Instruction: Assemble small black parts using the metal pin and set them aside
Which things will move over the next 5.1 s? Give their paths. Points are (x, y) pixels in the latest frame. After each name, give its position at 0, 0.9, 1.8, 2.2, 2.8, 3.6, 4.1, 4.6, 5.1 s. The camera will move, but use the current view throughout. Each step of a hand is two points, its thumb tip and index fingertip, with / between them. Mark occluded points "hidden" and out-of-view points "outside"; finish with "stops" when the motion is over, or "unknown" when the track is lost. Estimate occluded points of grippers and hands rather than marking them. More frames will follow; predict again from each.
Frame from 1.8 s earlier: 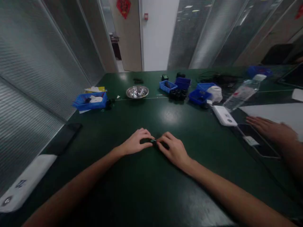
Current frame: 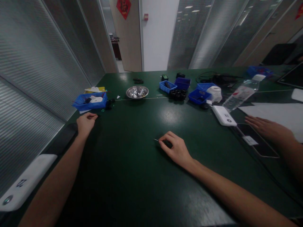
small black part: hidden (151, 140) (151, 143) (152, 142) (151, 140) (92, 117) hidden hidden hidden
left hand: (97, 117)/(96, 116) (152, 142)/(153, 141) (151, 142)/(155, 142) (151, 144)/(155, 142) (151, 141)/(154, 139) (96, 116)/(94, 115) (95, 116)/(94, 114) (95, 117)/(95, 114) (97, 116)/(97, 114)

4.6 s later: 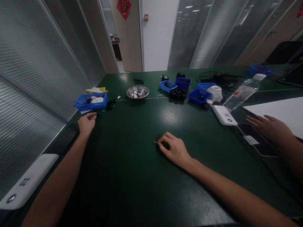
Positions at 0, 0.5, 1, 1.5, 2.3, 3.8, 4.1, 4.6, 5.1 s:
small black part: hidden hidden hidden hidden (106, 116) (152, 141) (153, 140) (152, 138) (124, 118)
left hand: (95, 117)/(95, 114) (98, 116)/(98, 114) (98, 118)/(101, 113) (98, 118)/(101, 114) (105, 117)/(108, 115) (151, 142)/(155, 140) (152, 143)/(158, 137) (151, 142)/(157, 136) (124, 121)/(127, 118)

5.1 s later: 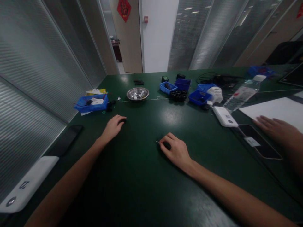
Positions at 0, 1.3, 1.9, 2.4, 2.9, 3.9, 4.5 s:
small black part: (124, 120) (95, 117) hidden hidden hidden hidden hidden
left hand: (124, 123)/(127, 120) (94, 118)/(95, 115) (91, 116)/(92, 113) (93, 116)/(93, 114) (93, 118)/(93, 116) unknown

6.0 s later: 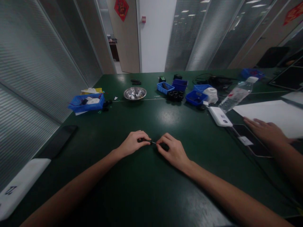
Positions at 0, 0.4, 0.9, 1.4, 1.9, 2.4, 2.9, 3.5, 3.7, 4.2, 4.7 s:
thin metal pin tool: (156, 144) (156, 144) (156, 144) (156, 142) (161, 139) (160, 139) stops
small black part: (149, 142) (150, 142) (150, 143) (151, 142) (151, 142) (134, 128) (88, 118) hidden hidden hidden hidden
left hand: (150, 144)/(151, 142) (149, 143)/(151, 143) (149, 144)/(152, 142) (152, 145)/(156, 141) (151, 145)/(155, 141) (132, 130)/(136, 127) (90, 119)/(91, 116) (89, 118)/(89, 112) (90, 118)/(89, 113) unknown
right hand: (159, 145)/(158, 146) (159, 145)/(157, 147) (159, 146)/(157, 147) (158, 144)/(157, 145) (163, 140)/(163, 142) (162, 141)/(162, 142) stops

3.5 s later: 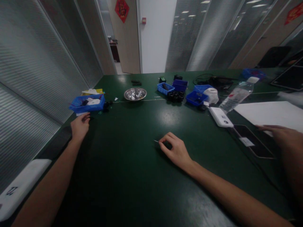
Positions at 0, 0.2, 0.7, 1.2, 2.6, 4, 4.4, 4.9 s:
small black part: hidden hidden hidden hidden (149, 142) (152, 144) (113, 118) (93, 118)

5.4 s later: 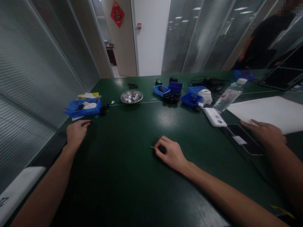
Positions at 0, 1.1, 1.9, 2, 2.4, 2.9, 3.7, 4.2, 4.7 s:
small black part: hidden (148, 148) (128, 130) (116, 123) (85, 123) hidden hidden hidden hidden
left hand: (90, 124)/(90, 121) (146, 150)/(151, 146) (128, 131)/(131, 128) (116, 126)/(118, 122) (85, 123)/(84, 122) (85, 124)/(84, 122) (85, 124)/(82, 123) (85, 123)/(84, 122) (110, 127)/(111, 125)

